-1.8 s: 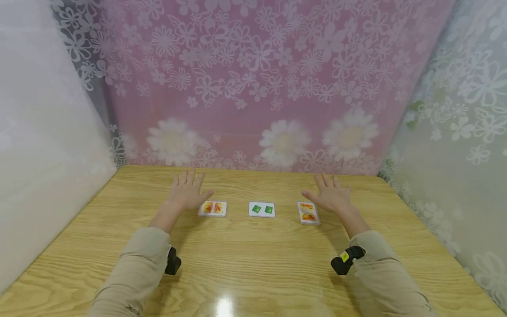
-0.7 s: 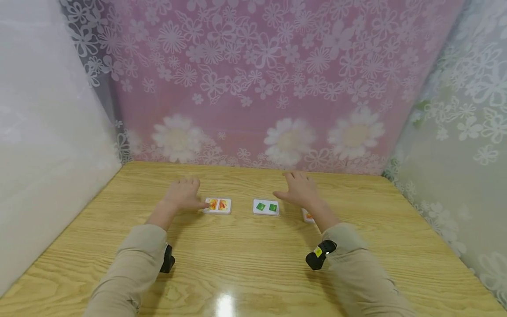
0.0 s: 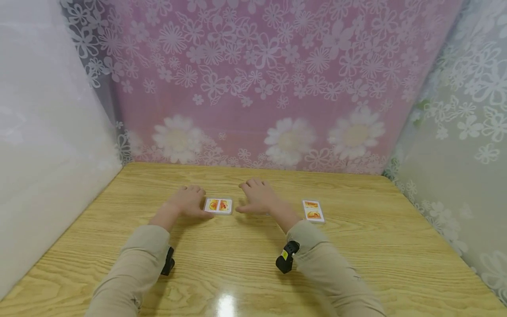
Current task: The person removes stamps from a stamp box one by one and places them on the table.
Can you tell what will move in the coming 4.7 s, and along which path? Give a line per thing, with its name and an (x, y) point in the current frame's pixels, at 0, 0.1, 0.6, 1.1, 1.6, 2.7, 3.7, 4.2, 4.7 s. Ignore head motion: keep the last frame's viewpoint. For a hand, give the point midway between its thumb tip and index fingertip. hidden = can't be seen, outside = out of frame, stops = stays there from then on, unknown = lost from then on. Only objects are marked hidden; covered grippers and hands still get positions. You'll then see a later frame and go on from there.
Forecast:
right hand: (243, 196) (240, 198) (230, 203) (228, 204) (229, 206) (227, 206) (228, 206) (227, 207) (234, 203)

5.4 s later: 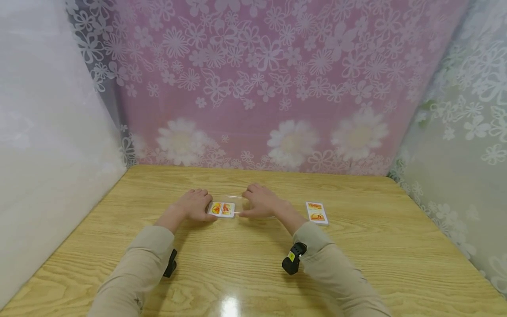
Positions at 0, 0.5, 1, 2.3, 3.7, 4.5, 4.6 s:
clear plastic box lid: (231, 204) (231, 220) (223, 240) stops
right hand: (246, 205) (240, 221) (234, 236) (233, 228) (233, 203) (233, 209) (234, 209)

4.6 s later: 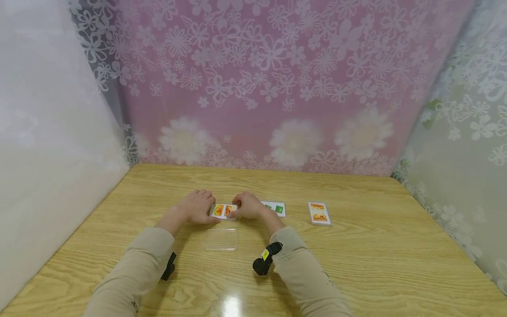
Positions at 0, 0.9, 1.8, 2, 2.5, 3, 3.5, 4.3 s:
orange and yellow stamp: (230, 210) (230, 208) (230, 208) (230, 208) (232, 205) (237, 198) (239, 193) (236, 199)
right hand: (236, 209) (236, 208) (239, 204) (239, 204) (243, 202) (249, 195) (249, 192) (248, 197)

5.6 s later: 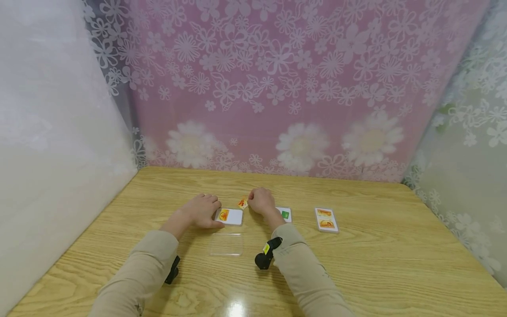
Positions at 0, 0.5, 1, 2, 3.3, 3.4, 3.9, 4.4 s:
right hand: (255, 201) (251, 197) (235, 199) (229, 212) (231, 211) (232, 211) (233, 209) (236, 209)

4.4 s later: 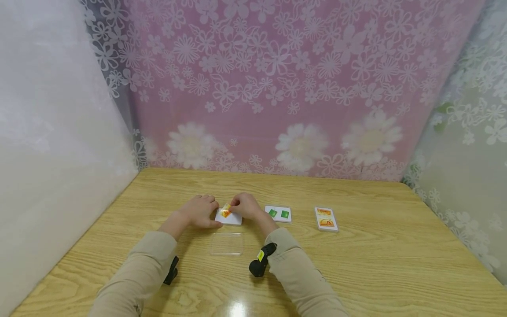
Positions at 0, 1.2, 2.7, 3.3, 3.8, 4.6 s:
orange and yellow stamp: (227, 210) (232, 196) (229, 202) stops
right hand: (236, 209) (242, 196) (238, 201) (239, 202) (240, 202) (247, 197)

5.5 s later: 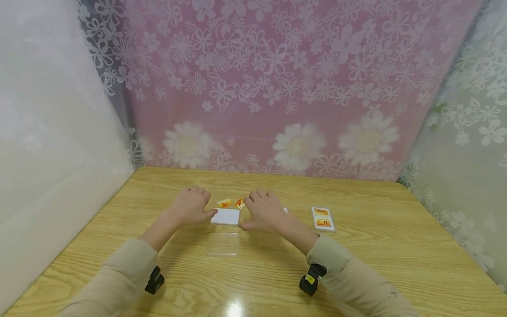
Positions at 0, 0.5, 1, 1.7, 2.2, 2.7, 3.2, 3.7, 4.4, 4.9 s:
clear plastic box lid: (223, 244) (223, 244) (223, 244) (225, 243) (225, 244) (226, 241) (226, 235) (227, 230) (227, 221) (226, 216)
left hand: (216, 208) (222, 222) (224, 233) (223, 245) (223, 245) (224, 245) (226, 236) (228, 229) (226, 222) (227, 217)
right hand: (248, 213) (244, 226) (238, 238) (239, 243) (240, 246) (241, 243) (241, 237) (241, 231) (240, 223) (240, 218)

